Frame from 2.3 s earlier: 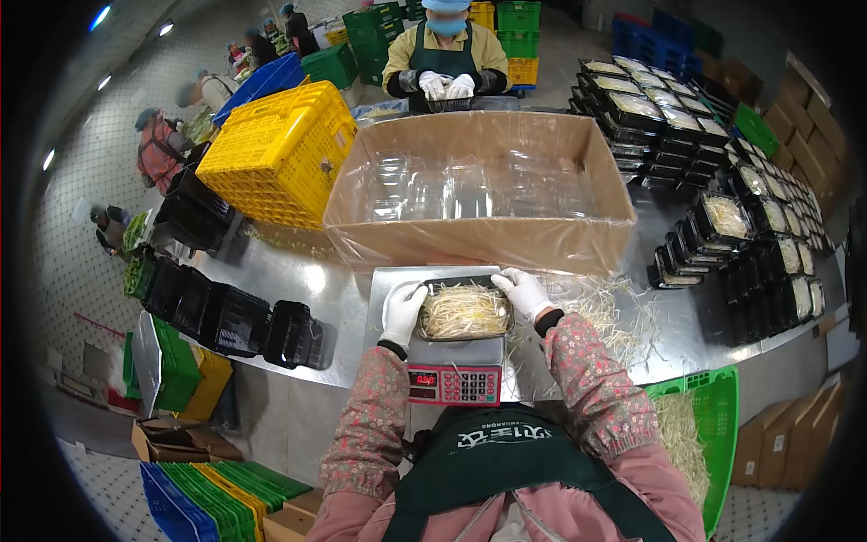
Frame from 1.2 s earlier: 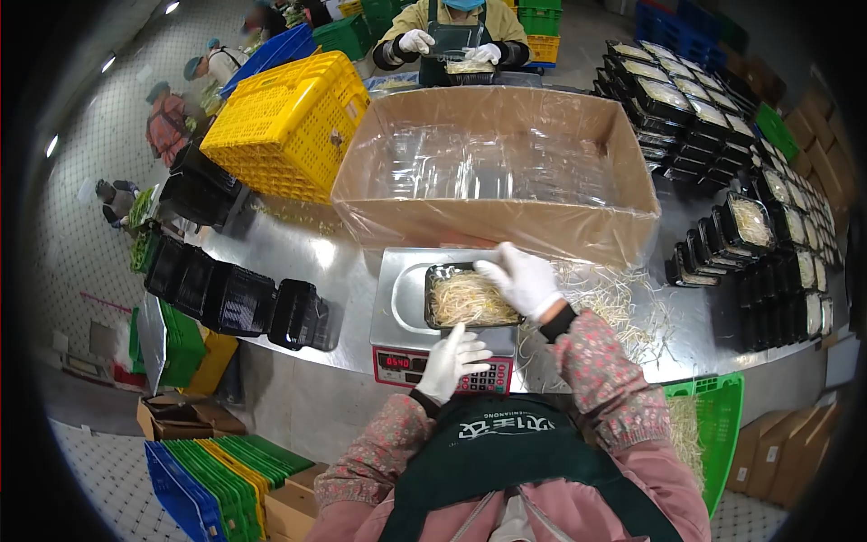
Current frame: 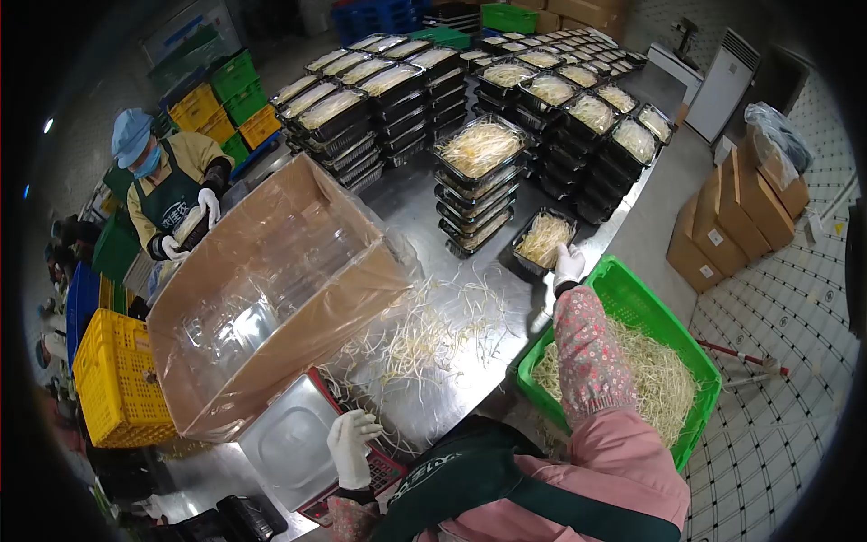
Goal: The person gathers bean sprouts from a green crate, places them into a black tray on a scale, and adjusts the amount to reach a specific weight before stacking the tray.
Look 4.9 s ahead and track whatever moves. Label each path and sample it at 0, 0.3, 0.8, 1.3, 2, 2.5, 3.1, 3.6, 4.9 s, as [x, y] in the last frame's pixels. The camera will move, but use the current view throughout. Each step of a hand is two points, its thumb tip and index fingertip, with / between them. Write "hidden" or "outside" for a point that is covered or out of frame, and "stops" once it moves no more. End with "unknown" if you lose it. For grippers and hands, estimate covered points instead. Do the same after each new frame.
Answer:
lidded black tray of bean sprouts: [545, 241] [516, 247] stops
black plastic tray: [247, 519] [247, 519] [247, 519] [247, 519] [247, 519] [242, 520] [191, 497] [397, 394] [411, 315]
small pile of loose bean sprouts: [420, 339] [420, 339] [420, 339] [397, 353] [396, 363] [383, 391] [407, 382] [447, 371] [447, 371]
left hand: [345, 416]/[358, 413] [351, 411]/[363, 408] [344, 423]/[356, 419] [321, 451]/[330, 445] [257, 531]/[240, 534] [258, 524]/[253, 524] [204, 513]/[197, 511] [378, 419]/[377, 407] [593, 417]/[583, 407]
right hand: [558, 243]/[561, 240] [526, 257]/[533, 255] [528, 255]/[533, 259] [412, 341]/[415, 321] [369, 331]/[368, 311] [351, 393]/[345, 381] [396, 416]/[379, 394] [466, 440]/[483, 414] [677, 365]/[679, 370]

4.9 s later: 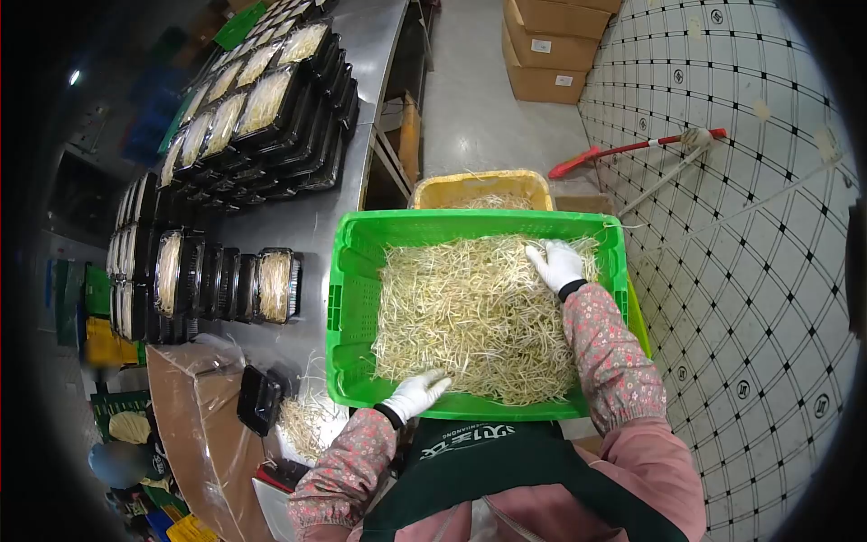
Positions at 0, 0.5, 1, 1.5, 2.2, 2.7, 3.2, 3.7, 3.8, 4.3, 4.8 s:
large heap of bean sprouts: [481, 318] [481, 322] [485, 321] [497, 326] [498, 324] [513, 325] [515, 297] [465, 336] [461, 338] [471, 334] [472, 333]
left hand: [448, 384]/[442, 371] [505, 380]/[479, 386] [481, 347]/[487, 365] [471, 343]/[484, 369] [471, 338]/[485, 363] [475, 331]/[492, 336] [474, 288]/[512, 287] [366, 318]/[409, 315] [369, 317]/[410, 315] [402, 295]/[423, 291] [405, 318]/[387, 283]
right hand: [528, 251]/[545, 246] [525, 252]/[549, 268] [526, 251]/[541, 255] [531, 264]/[540, 269] [542, 265]/[552, 269] [559, 285]/[564, 282] [510, 341]/[565, 284] [388, 417]/[395, 357] [441, 367]/[462, 317] [417, 360]/[466, 329] [525, 325]/[527, 300]

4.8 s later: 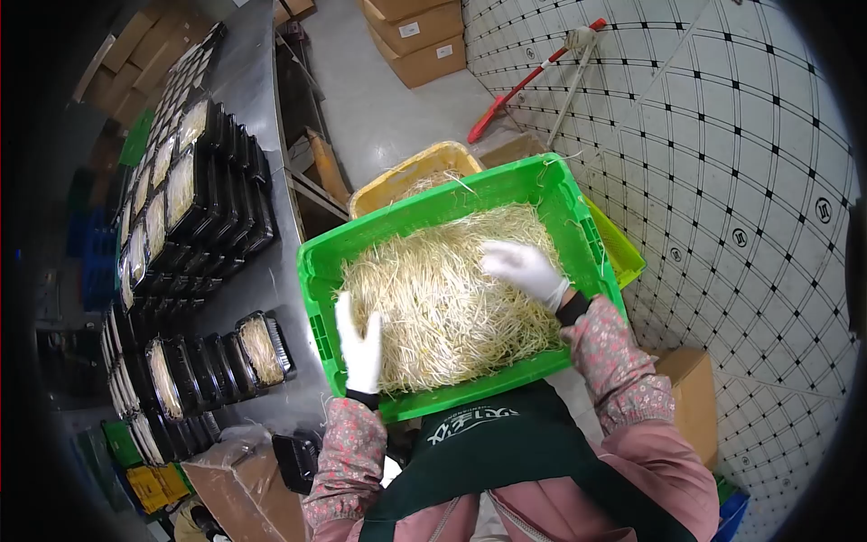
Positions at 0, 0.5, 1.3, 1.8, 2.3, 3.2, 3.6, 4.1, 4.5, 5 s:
large heap of bean sprouts: [444, 301] [447, 297] [466, 287] [463, 293] [460, 291] [451, 283] [453, 288] [455, 295] [454, 289] [452, 289]
left hand: [378, 316]/[348, 292] [438, 350]/[437, 335] [462, 324]/[450, 298] [465, 277]/[468, 282] [474, 286]/[466, 283] [489, 268]/[486, 258] [521, 354]/[505, 320] [474, 291]/[474, 254] [464, 300]/[458, 274] [476, 336]/[499, 288]
right hand: [488, 269]/[482, 247] [502, 275]/[517, 231] [534, 232]/[541, 189] [513, 239]/[524, 222] [523, 249]/[532, 241] [501, 241]/[502, 239] [503, 295]/[493, 249] [521, 293]/[505, 237] [502, 270]/[488, 236] [501, 245]/[492, 213]

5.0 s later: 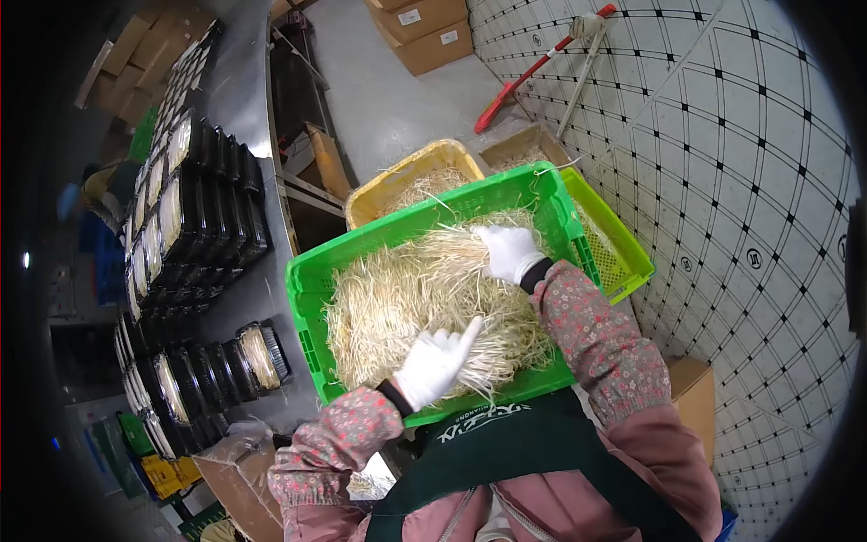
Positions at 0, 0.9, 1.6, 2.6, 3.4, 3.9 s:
black plastic tray: [283, 442] [283, 442] [283, 442] [283, 442] [308, 460] [277, 502]
large heap of bean sprouts: [439, 305] [452, 301] [417, 321] stops
handful of bean sprouts: hidden [498, 281] [494, 300] [498, 294] [459, 326] [350, 441]
left hand: [449, 366]/[474, 322] [477, 298]/[467, 275] [476, 331]/[481, 294] [284, 488]/[270, 498] [303, 500]/[305, 500] [284, 529]/outside
right hand: [485, 267]/[476, 232] [538, 273]/[532, 266] [516, 305]/[516, 257] [509, 293]/[507, 250] [489, 326]/[482, 284] [402, 392]/[347, 348]

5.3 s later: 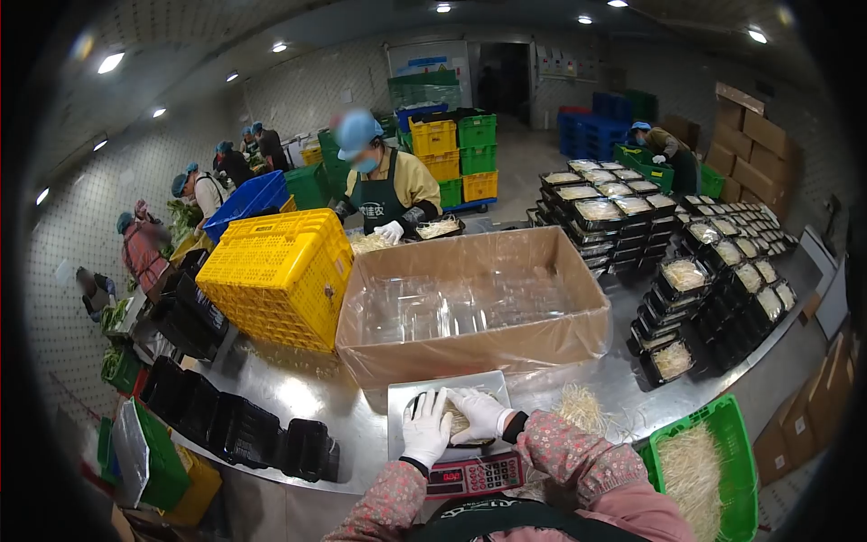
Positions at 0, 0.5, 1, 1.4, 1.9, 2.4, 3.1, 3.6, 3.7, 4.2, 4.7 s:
left hand: [449, 418]/[442, 392] [451, 413]/[445, 394] [415, 404]/[402, 385] [442, 414]/[427, 390] [432, 415]/[407, 395] [463, 422]/[455, 397] [479, 424]/[467, 392] [476, 420]/[468, 392] [476, 420]/[469, 392] [481, 430]/[469, 391] [465, 434]/[449, 385]
right hand: [454, 439]/[444, 396] [497, 406]/[498, 402] [585, 365]/[584, 365] [579, 367]/[581, 368] [481, 399]/[479, 393] [540, 370]/[537, 366] [468, 419]/[477, 386] [463, 420]/[475, 387] [462, 420]/[473, 388] [466, 414]/[475, 384] [489, 473]/[475, 458]

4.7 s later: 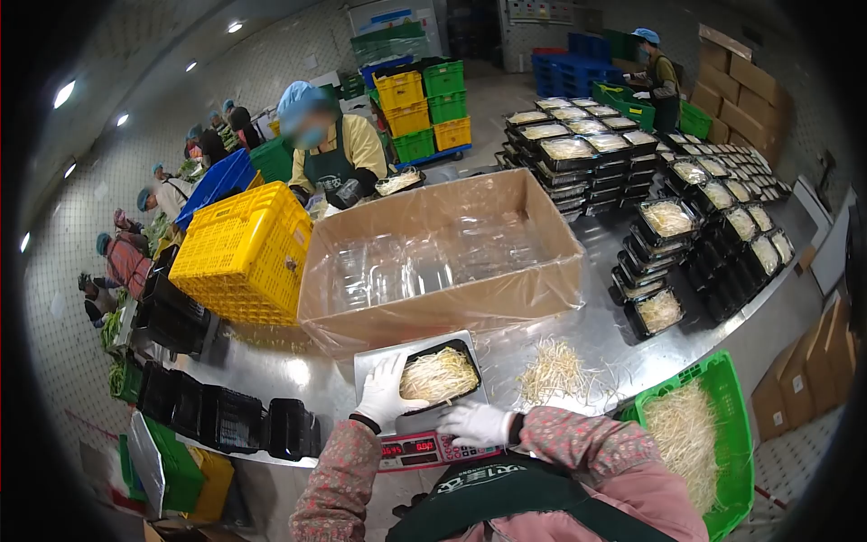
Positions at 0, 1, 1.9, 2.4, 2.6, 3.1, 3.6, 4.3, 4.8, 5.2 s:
black plastic tray: [438, 375] [438, 375] [438, 375] [438, 375] [438, 375] [438, 375] [438, 375] [434, 380] [476, 384] [647, 310]
clear plastic lid: hidden hidden [487, 267] [481, 262] [484, 246] [459, 340] [434, 374] [435, 378] [482, 382] [651, 307]
handful of bean sprouts: [438, 374] [438, 374] [438, 374] [438, 374] [438, 374] [438, 374] [438, 374] [434, 381] [481, 383] [649, 309]
left hand: [426, 404]/[405, 353] [454, 389]/[437, 356] [380, 422]/[370, 411] [392, 419]/[387, 407] [383, 435]/[377, 423] [413, 397]/[383, 375] [387, 368]/[383, 363] [403, 409]/[401, 406] [431, 401]/[422, 394] [514, 366]/[512, 352]
right hand: [457, 444]/[441, 429] [441, 349]/[437, 333] [520, 268]/[515, 255] [507, 261]/[499, 256] [502, 233]/[494, 225] [495, 306]/[494, 295] [458, 343]/[464, 336] [469, 380]/[481, 371] [523, 377]/[532, 364] [671, 312]/[675, 314]

